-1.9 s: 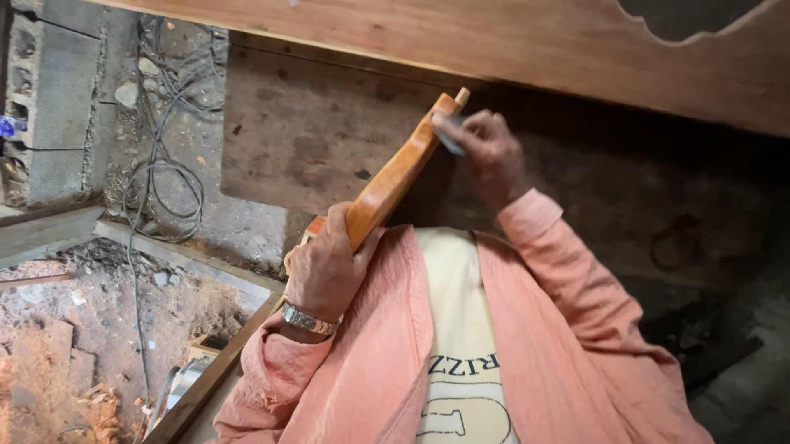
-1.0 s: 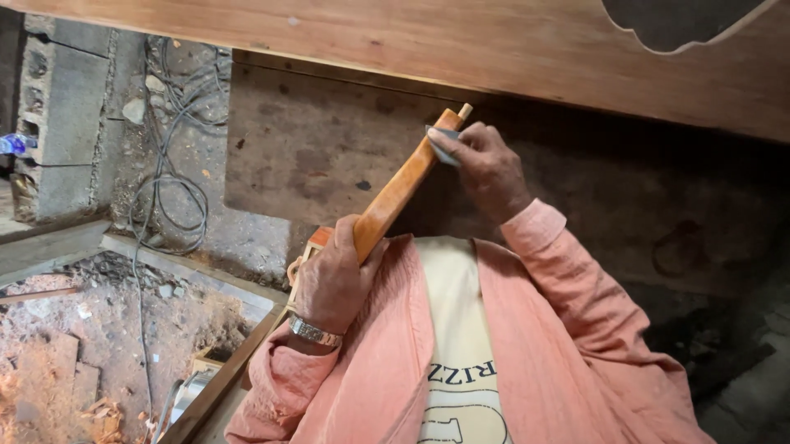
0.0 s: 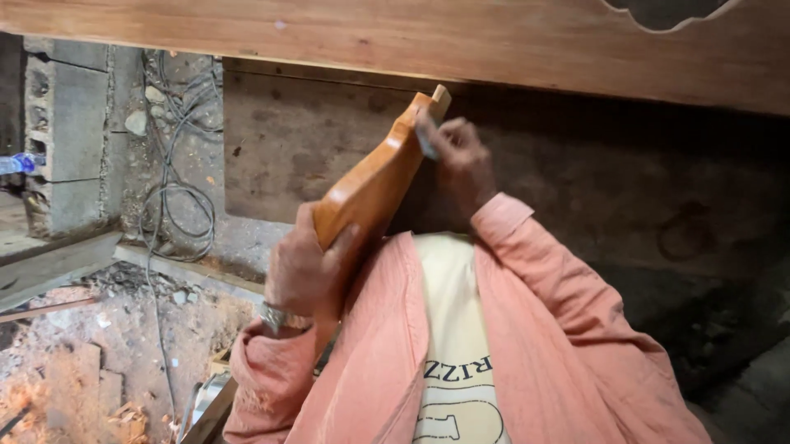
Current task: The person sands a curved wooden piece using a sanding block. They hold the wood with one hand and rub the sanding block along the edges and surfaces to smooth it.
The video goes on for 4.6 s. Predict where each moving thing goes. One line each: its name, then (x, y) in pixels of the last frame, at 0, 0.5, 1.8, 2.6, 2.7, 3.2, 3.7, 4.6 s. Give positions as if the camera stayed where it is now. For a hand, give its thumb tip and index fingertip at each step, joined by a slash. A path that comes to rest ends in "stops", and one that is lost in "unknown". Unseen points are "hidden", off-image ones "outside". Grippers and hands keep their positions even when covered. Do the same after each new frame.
curved orange wooden panel: (360, 216) (339, 228) (367, 179) (381, 140) (381, 140) (378, 141) (360, 141) (358, 138)
folded gray sandpaper: (426, 136) (410, 124) (484, 125) (509, 114) (509, 114) (505, 113) (491, 69) (478, 65)
left hand: (354, 228)/(323, 218) (328, 211)/(295, 206) (366, 133)/(332, 125) (384, 72)/(336, 47) (385, 71)/(336, 46) (409, 95)/(369, 47) (429, 172)/(427, 109) (431, 173)/(427, 108)
right hand: (442, 148)/(421, 118) (428, 138)/(410, 104) (489, 147)/(471, 114) (513, 125)/(502, 95) (511, 123)/(503, 94) (512, 127)/(498, 95) (498, 89)/(491, 58) (489, 78)/(480, 58)

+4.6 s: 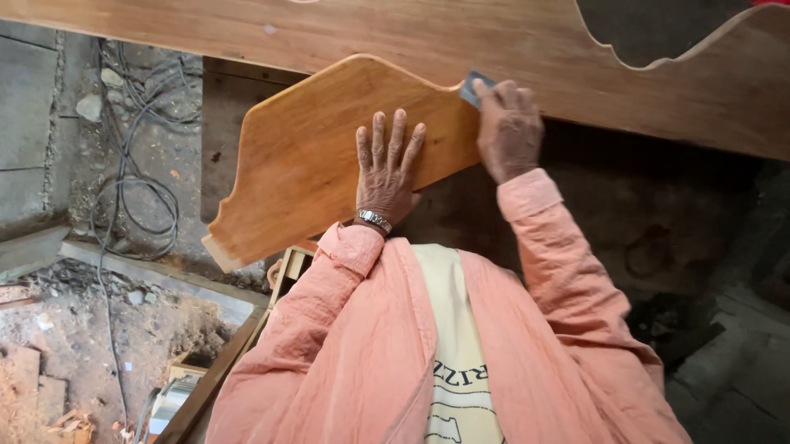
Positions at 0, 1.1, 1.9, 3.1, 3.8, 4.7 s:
folded gray sandpaper: (474, 89) (455, 77) (502, 98) (522, 113) (536, 86) (438, 167)
left hand: (421, 189)/(422, 127) (419, 189)/(422, 126) (410, 192)/(420, 124) (407, 190)/(419, 126) (411, 188)/(418, 126) (417, 173)/(416, 169)
right hand: (484, 103)/(476, 83) (467, 95)/(459, 80) (508, 100)/(514, 87) (517, 103)/(538, 77) (534, 74)/(541, 71) (451, 181)/(450, 174)

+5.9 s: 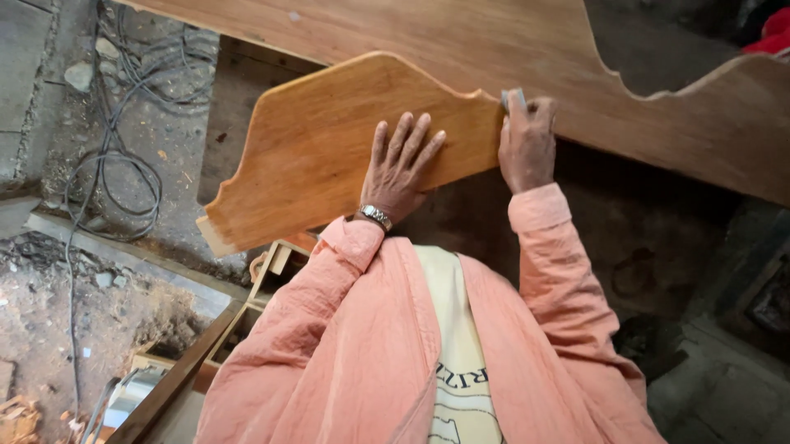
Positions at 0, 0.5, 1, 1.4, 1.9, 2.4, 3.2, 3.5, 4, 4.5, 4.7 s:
folded gray sandpaper: (512, 100) (499, 96) (480, 92) (480, 91) (500, 99) (484, 93) (482, 91) (486, 99) (478, 88) (481, 90) (493, 91)
right hand: (506, 120)/(507, 97) (495, 114)/(498, 96) (487, 109)/(485, 92) (491, 105)/(482, 84) (505, 112)/(500, 93) (487, 110)/(483, 93) (494, 105)/(482, 89) (492, 114)/(485, 95) (490, 101)/(476, 81) (494, 103)/(490, 91) (507, 103)/(497, 89)

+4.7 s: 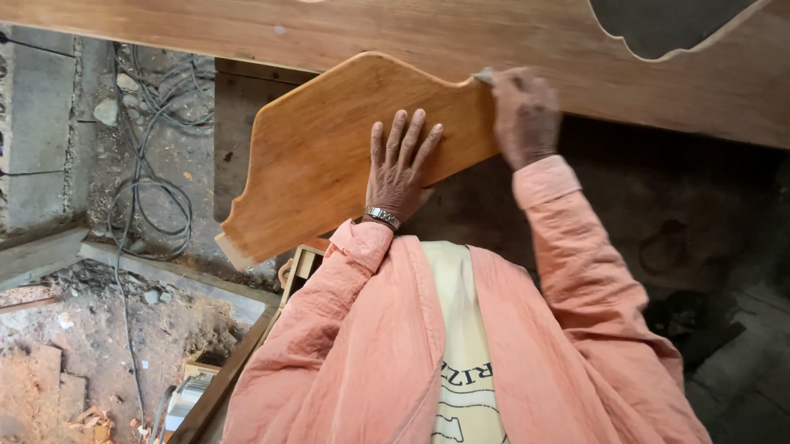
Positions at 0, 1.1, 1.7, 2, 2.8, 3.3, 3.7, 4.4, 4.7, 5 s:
folded gray sandpaper: (484, 76) (485, 80) (485, 75) (496, 69) (496, 77) (499, 77) (497, 75) (485, 75) (492, 94) (542, 90)
left hand: (436, 184)/(438, 127) (442, 184)/(440, 128) (447, 180)/(440, 129) (444, 182)/(440, 129) (441, 181)/(441, 129) (447, 179)/(441, 127) (437, 186)/(441, 129) (450, 179)/(440, 129) (346, 109)/(310, 76) (322, 92)/(299, 92)
right hand: (499, 87)/(488, 74) (500, 92)/(498, 90) (496, 91)/(492, 73) (508, 82)/(503, 78) (503, 78)/(506, 78) (509, 85)/(510, 80) (507, 82)/(503, 81) (497, 91)/(491, 80) (503, 110)/(500, 90) (543, 104)/(541, 90)

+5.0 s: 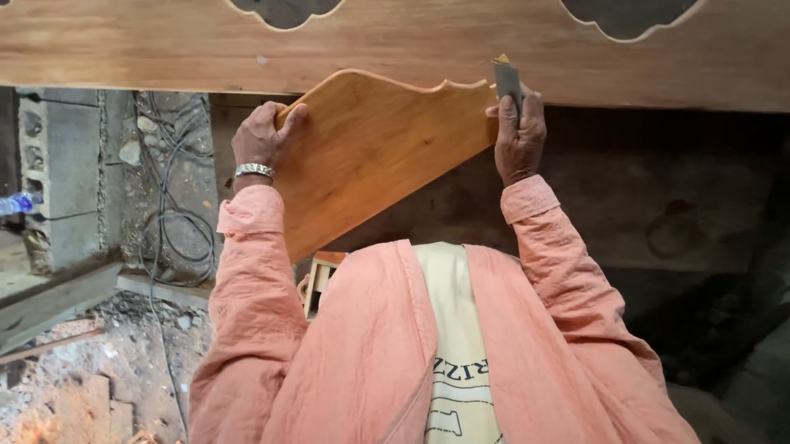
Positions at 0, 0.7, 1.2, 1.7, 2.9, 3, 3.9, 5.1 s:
curved orange wooden panel: (355, 160) (377, 186) (388, 198) (393, 198) (396, 205) (395, 205) (389, 202) (396, 200)
folded gray sandpaper: (507, 86) (526, 130) (518, 141) (534, 123) (532, 136) (526, 140) (533, 143) (511, 152)
left hand: (305, 113)/(286, 116) (339, 189)/(294, 173) (387, 199)/(346, 184) (404, 207)/(372, 186) (419, 217)/(384, 198) (420, 218)/(385, 199) (417, 215)/(380, 196) (414, 214)/(376, 192)
right hand: (510, 99)/(507, 86) (528, 134)/(526, 126) (514, 147)/(525, 130) (525, 133)/(533, 121) (524, 141)/(559, 119) (518, 148)/(545, 128) (532, 152)/(554, 141) (496, 168)/(509, 148)

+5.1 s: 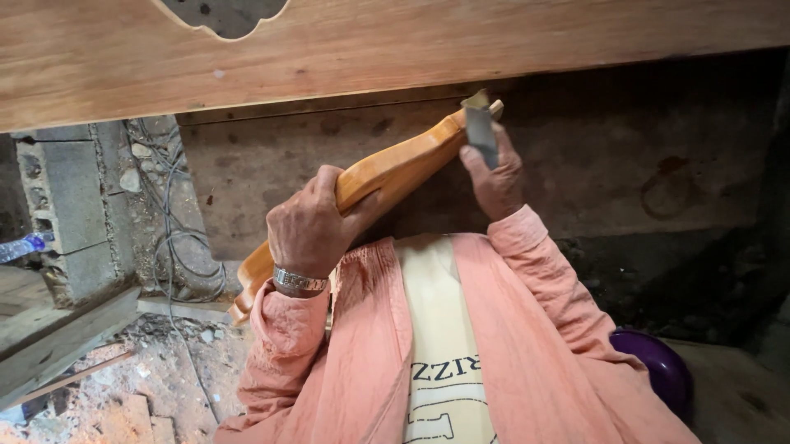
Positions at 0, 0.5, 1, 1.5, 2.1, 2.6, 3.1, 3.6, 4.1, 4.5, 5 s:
folded gray sandpaper: (480, 127) (486, 120) (492, 122) (478, 125) (470, 128) (488, 110) (468, 115) (488, 105) (460, 109) (460, 95) (481, 90)
left hand: (381, 206)/(339, 188) (382, 206)/(340, 189) (382, 207)/(341, 190) (384, 207)/(343, 191) (385, 208)/(343, 189) (384, 208)/(341, 190) (385, 208)/(343, 191) (387, 208)/(347, 191) (377, 191)/(330, 180) (361, 171)/(312, 163) (351, 155)/(304, 148)
right hand: (468, 146)/(478, 124) (478, 136)/(495, 128) (472, 141)/(485, 144) (467, 145)/(478, 135) (461, 150)/(468, 144) (478, 129)/(488, 127) (467, 141)/(463, 121) (476, 131)/(473, 108) (459, 138)/(453, 111) (456, 126)/(456, 98) (458, 118)/(462, 92)

